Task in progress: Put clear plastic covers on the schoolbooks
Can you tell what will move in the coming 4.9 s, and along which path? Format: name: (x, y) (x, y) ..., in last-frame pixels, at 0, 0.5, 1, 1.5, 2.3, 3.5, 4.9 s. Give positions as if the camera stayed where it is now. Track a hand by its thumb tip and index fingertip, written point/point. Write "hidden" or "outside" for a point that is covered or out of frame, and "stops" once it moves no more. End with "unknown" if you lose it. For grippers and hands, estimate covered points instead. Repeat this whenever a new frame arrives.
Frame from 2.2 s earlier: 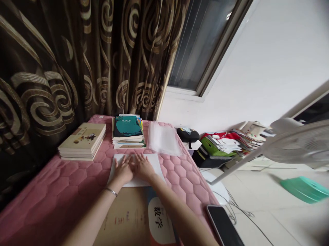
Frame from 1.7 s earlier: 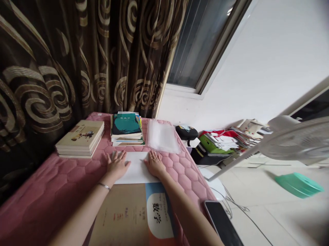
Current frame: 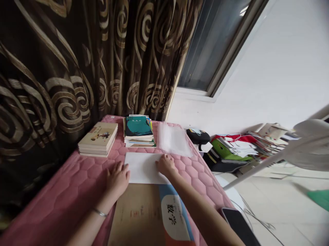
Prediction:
left hand: (126, 171)/(127, 165) (126, 173)/(128, 166) (126, 173)/(128, 167) (127, 174)/(129, 167) (127, 175)/(129, 168) (169, 175)/(169, 167) (172, 176)/(169, 168)
right hand: (155, 161)/(159, 156) (124, 153)/(131, 152) (126, 162)/(130, 158) (126, 162)/(131, 160) (126, 163)/(131, 161) unknown

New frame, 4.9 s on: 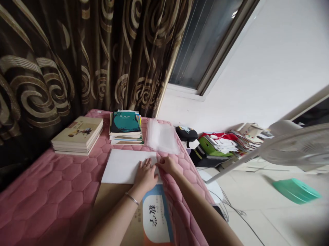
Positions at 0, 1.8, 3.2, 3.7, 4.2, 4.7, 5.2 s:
math textbook with blue illustrated cover: (131, 193) (129, 189) (135, 185) (139, 185) (143, 185) (142, 182) (128, 182)
clear plastic book cover: (132, 176) (127, 177) (112, 178) (129, 181) (142, 183) (142, 182) (128, 182)
left hand: (157, 174)/(155, 166) (120, 152)/(119, 151) (102, 158)/(113, 164) unknown
right hand: (157, 163)/(160, 165) (167, 229)/(173, 233) (114, 170)/(118, 158) unknown

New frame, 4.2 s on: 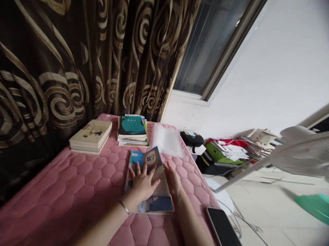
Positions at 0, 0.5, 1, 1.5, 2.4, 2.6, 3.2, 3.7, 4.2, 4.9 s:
math textbook with blue illustrated cover: (149, 183) (149, 181) (135, 179) (135, 179) (136, 175) (136, 173) (137, 176) (136, 179) (138, 181) (135, 181)
clear plastic book cover: (148, 182) (149, 181) (135, 179) (135, 179) (136, 175) (136, 173) (137, 176) (136, 179) (138, 181) (135, 181)
left hand: (160, 179)/(156, 165) (128, 165)/(129, 165) (120, 160)/(119, 161) (120, 166)/(121, 165) (120, 160)/(121, 165) (121, 158)/(121, 164) (118, 166)/(120, 162) (119, 166)/(122, 159) (145, 164)/(146, 156) (126, 166)/(128, 157)

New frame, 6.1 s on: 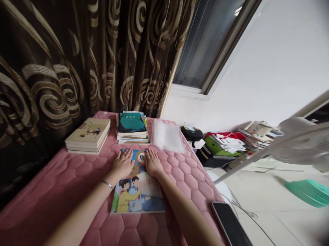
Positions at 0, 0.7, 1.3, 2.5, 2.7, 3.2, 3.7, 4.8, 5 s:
left hand: (133, 160)/(134, 152) (128, 197)/(134, 181) (142, 191)/(145, 175) (138, 165)/(137, 155) (136, 157)/(135, 148) (136, 191)/(139, 176) (133, 195)/(137, 180) (124, 174)/(126, 164) (124, 174)/(126, 164)
right hand: (144, 158)/(146, 150) (125, 198)/(129, 179) (148, 199)/(146, 182) (144, 159)/(144, 151) (145, 159)/(144, 151) (145, 159)/(144, 150) (138, 196)/(139, 179) (152, 175)/(155, 175) (152, 175)/(154, 179)

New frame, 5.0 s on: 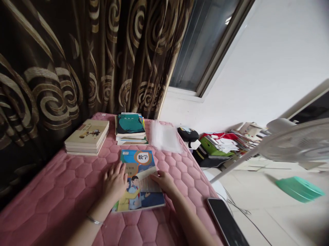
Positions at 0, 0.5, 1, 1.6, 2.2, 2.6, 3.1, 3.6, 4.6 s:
clear plastic book cover: (139, 179) (142, 175) (137, 174) (138, 182) (138, 182) (135, 172) (135, 143) (134, 146) (139, 145)
left hand: (124, 174)/(125, 165) (121, 171)/(123, 166) (106, 162)/(109, 163) (115, 168)/(114, 165) (119, 163)/(123, 163) (112, 163)/(117, 159) (117, 167)/(119, 163) (118, 168)/(119, 163) (131, 194)/(136, 178)
right hand: (152, 175)/(153, 178) (155, 164)/(155, 165) (151, 183)/(144, 181) (151, 208)/(145, 198) (153, 200)/(153, 204) (154, 176)/(156, 180) (148, 127)/(148, 129) (142, 131)/(142, 129) (140, 210)/(133, 188)

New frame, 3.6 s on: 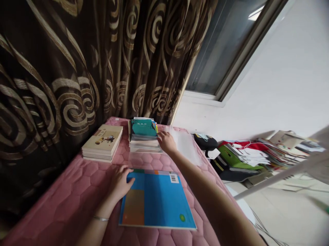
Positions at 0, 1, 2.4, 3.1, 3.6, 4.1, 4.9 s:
clear plastic book cover: (149, 154) (155, 155) (155, 155) (155, 155) (155, 152) (155, 159) (156, 160)
left hand: (131, 177)/(133, 172) (146, 211)/(151, 192) (139, 179)/(137, 178) (126, 163)/(122, 164) (138, 152)/(134, 151) (138, 168)/(133, 156) (135, 167)/(133, 157)
right hand: (158, 139)/(157, 136) (158, 234)/(148, 204) (171, 187)/(166, 183) (141, 190)/(137, 175) (141, 190)/(137, 175) (142, 189)/(136, 176) (145, 187)/(140, 176)

